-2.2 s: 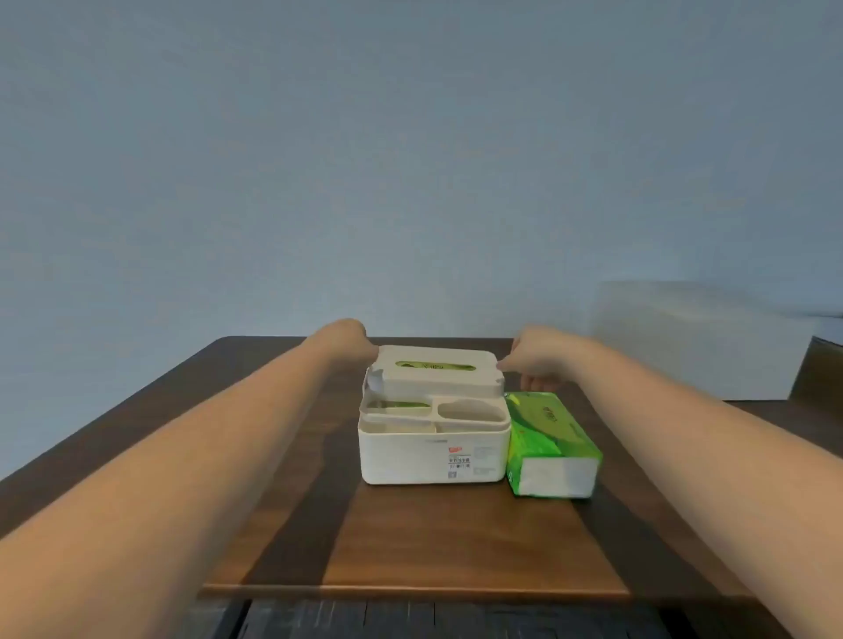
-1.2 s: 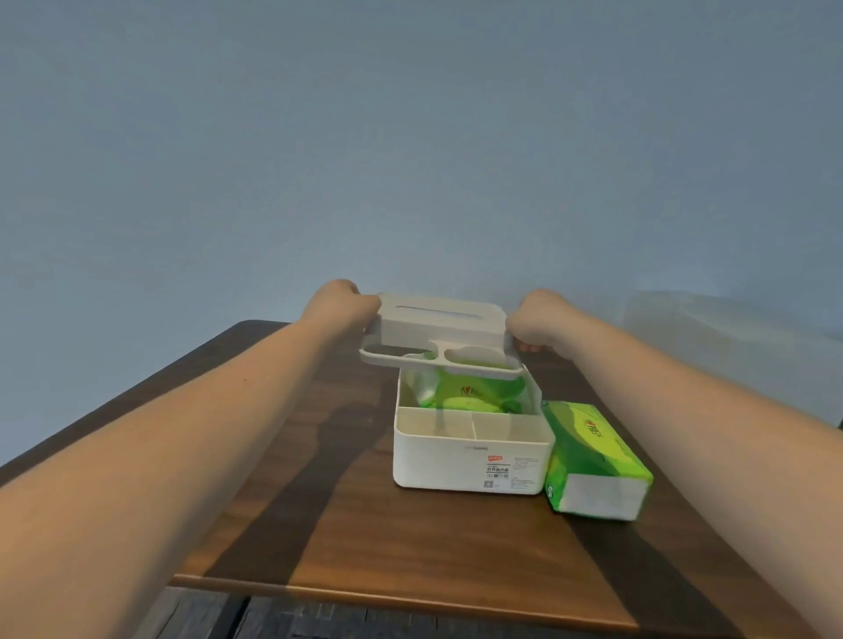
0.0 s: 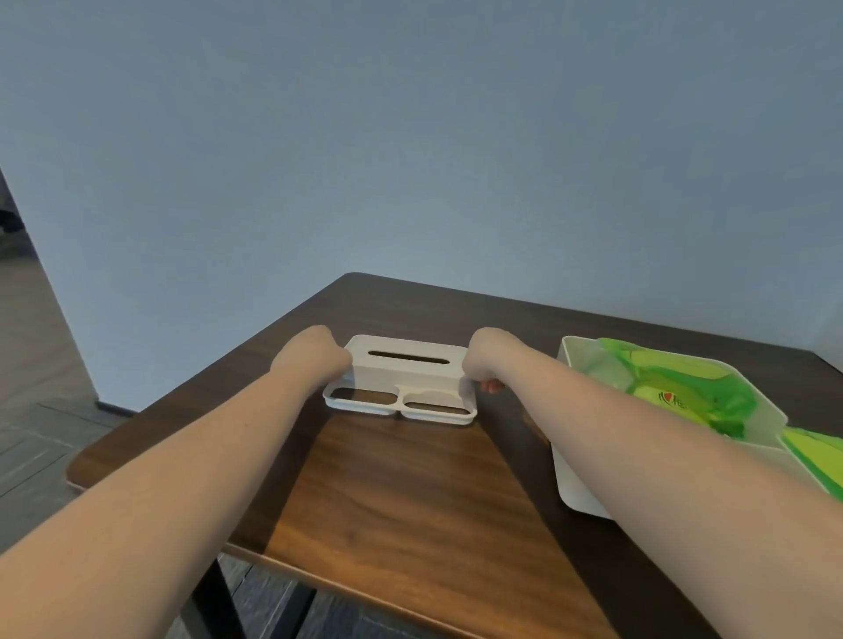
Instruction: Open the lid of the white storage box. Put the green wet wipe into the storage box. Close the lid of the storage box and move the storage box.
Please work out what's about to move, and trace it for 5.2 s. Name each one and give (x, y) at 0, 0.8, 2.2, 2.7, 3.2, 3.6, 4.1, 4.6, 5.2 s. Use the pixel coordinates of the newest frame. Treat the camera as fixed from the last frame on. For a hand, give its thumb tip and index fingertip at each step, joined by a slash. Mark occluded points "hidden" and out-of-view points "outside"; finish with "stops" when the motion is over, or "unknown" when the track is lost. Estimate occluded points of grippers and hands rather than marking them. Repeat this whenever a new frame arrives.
white slotted box lid: (404, 375) (444, 373) (444, 373) (444, 373) (444, 373) (444, 373) (444, 373) (412, 376) (484, 325)
green wet wipe pack: (672, 389) (672, 389) (603, 301) (577, 340) stops
green wet wipe pack: (817, 457) (817, 457) outside (777, 341) (730, 393) (725, 398) (753, 400) stops
left hand: (332, 356)/(331, 358) (566, 317)/(553, 344) (531, 263)/(529, 283) (521, 325)/(510, 338) (510, 335)/(508, 345) (490, 328)/(486, 331) (434, 321)/(426, 322) (358, 350)/(343, 341) (396, 313)/(395, 321)
right hand: (466, 396)/(482, 390) (721, 319)/(707, 310) (791, 445)/(796, 383) (717, 333)/(697, 254) (663, 403)/(595, 328) (647, 413)/(588, 336) (584, 305)/(577, 300) (458, 368)/(464, 355) (528, 325)/(530, 323)

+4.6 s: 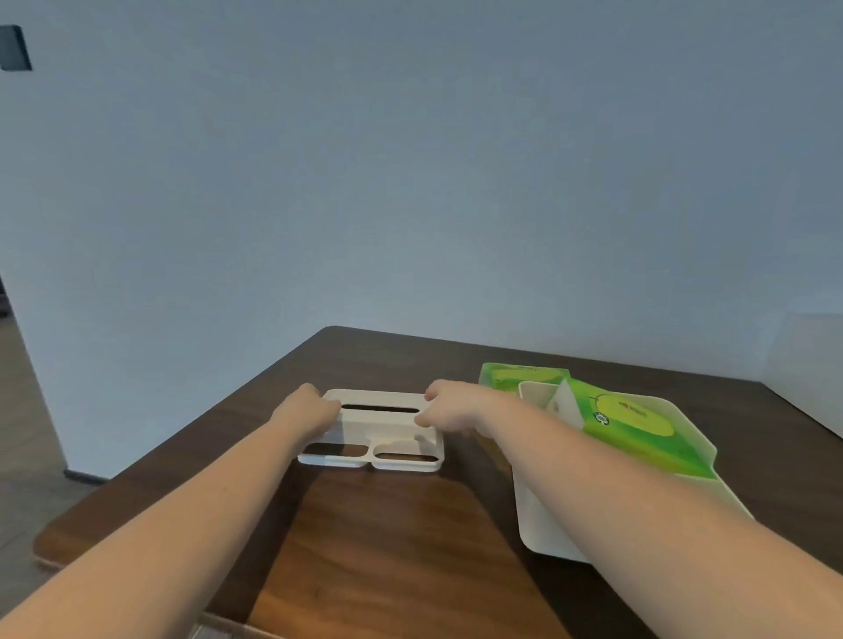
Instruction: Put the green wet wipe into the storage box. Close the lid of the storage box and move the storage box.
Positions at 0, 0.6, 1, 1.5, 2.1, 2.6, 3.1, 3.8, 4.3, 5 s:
white slotted box lid: (375, 426) (434, 375) (618, 387) (663, 446) (643, 446) (637, 446) (661, 457) (675, 471) (687, 476) (773, 443)
white storage box: (606, 487) (606, 487) (606, 487) (606, 487) (606, 487) (606, 487) (606, 487) (606, 487) (610, 511) (680, 488)
left hand: (330, 402)/(316, 394) (363, 365)/(362, 373) (485, 352)/(486, 361) (519, 398)/(524, 391) (516, 407)/(513, 382) (512, 417)/(512, 397) (530, 394)/(537, 431) (543, 455)/(548, 443) (550, 465)/(560, 466) (611, 438)/(613, 463)
right hand: (423, 415)/(430, 402) (484, 371)/(487, 369) (665, 373)/(668, 376) (697, 424)/(702, 443) (693, 448)/(683, 449) (696, 453)/(701, 456) (696, 419)/(705, 468) (715, 482)/(693, 497) (730, 499)/(713, 517) (812, 507)/(788, 498)

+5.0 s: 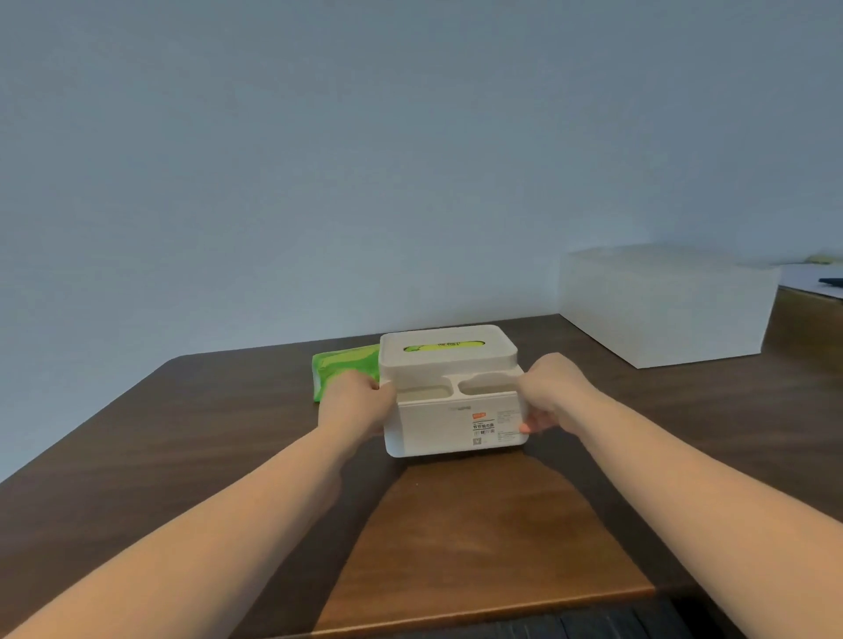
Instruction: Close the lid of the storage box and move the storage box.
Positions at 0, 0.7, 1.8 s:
white slotted box lid: (449, 362) (528, 304) (532, 290)
white storage box: (456, 416) (533, 342) (538, 324)
left hand: (384, 392)/(380, 412) (480, 323)/(478, 334) (485, 303)/(488, 325)
right hand: (532, 401)/(522, 400) (587, 330)/(579, 327) (591, 310)/(583, 316)

